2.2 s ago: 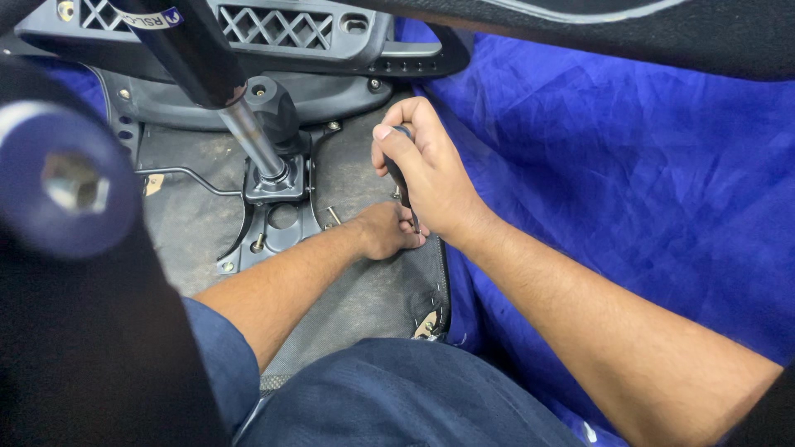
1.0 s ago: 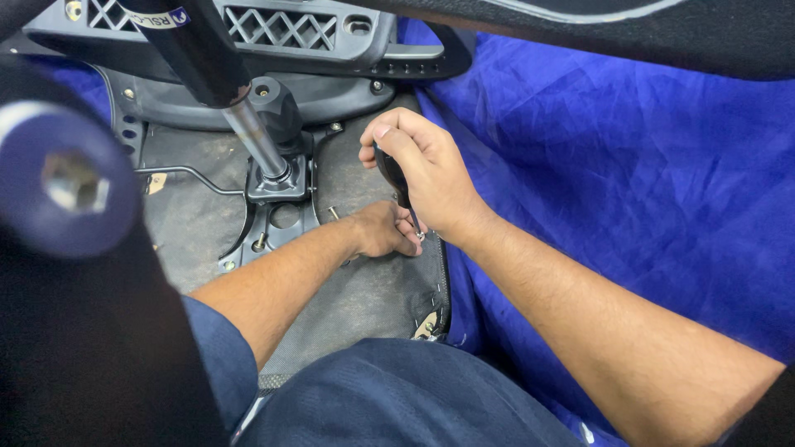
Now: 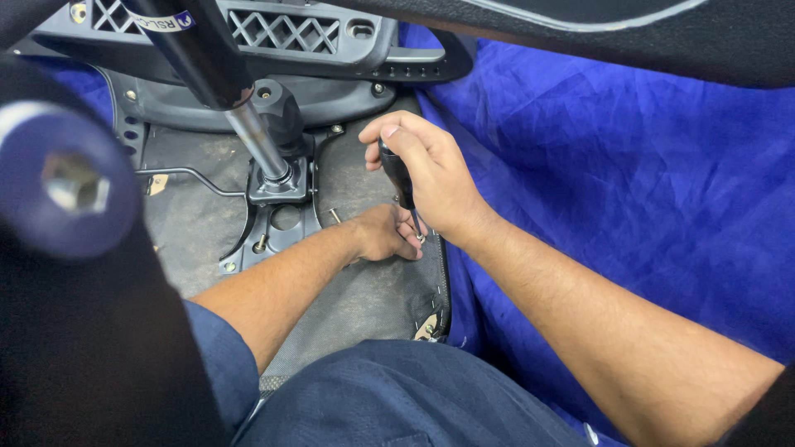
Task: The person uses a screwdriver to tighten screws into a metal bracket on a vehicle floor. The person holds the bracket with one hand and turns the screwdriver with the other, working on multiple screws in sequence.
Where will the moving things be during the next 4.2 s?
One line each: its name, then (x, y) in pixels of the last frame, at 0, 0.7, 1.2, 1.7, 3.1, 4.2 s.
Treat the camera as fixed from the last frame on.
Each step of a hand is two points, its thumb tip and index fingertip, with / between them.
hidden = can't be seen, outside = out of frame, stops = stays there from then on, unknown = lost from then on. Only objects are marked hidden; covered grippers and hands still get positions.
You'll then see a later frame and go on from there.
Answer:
right hand: (390, 131)/(368, 145) (388, 132)/(373, 144) (388, 133)/(393, 137) (378, 143)/(368, 154) (375, 142)/(361, 154) (383, 140)/(375, 160)

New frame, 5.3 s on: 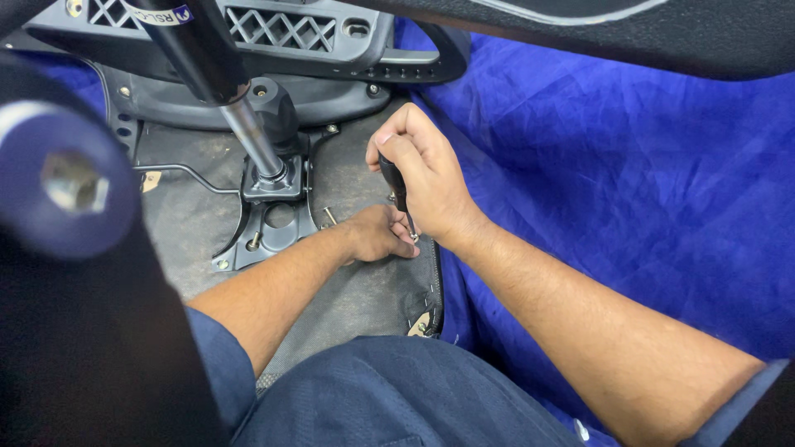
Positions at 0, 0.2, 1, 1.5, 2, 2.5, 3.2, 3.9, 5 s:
right hand: (386, 138)/(383, 150) (387, 133)/(377, 154) (378, 147)/(383, 148) (386, 139)/(375, 152) (378, 143)/(385, 149) (374, 149)/(370, 164) (382, 142)/(384, 148) (386, 136)/(376, 157) (379, 147)/(375, 160)

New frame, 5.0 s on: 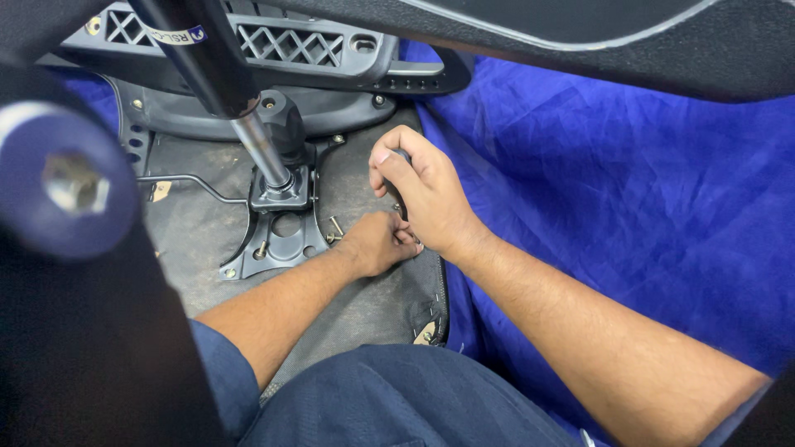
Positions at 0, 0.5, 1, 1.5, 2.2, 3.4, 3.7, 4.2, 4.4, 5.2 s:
right hand: (383, 155)/(379, 168) (384, 153)/(382, 165) (382, 153)/(389, 153) (379, 151)/(384, 155) (384, 144)/(388, 149) (373, 156)/(380, 157) (383, 149)/(375, 153) (378, 152)/(387, 149) (385, 154)/(382, 151) (400, 152)/(394, 157)

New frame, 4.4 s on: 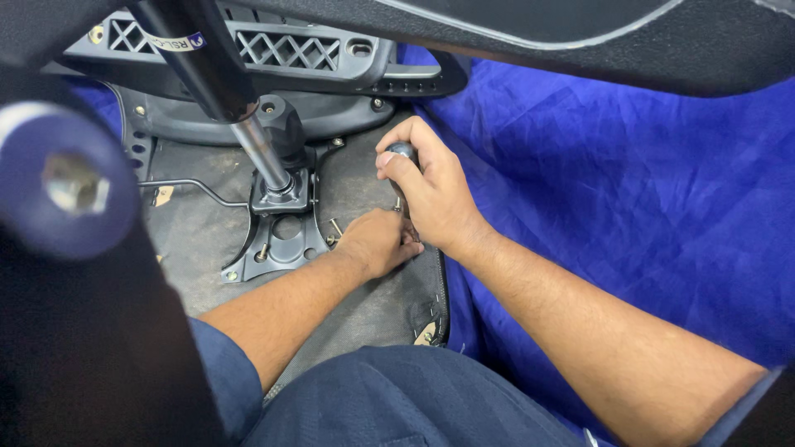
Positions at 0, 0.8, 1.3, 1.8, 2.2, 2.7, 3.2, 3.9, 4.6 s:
right hand: (388, 157)/(385, 153) (403, 154)/(396, 159) (401, 156)/(405, 150) (390, 154)/(397, 155) (390, 157)/(394, 158) (395, 152)/(385, 148) (411, 149)/(395, 156) (403, 145)/(403, 146) (405, 147)/(387, 148)

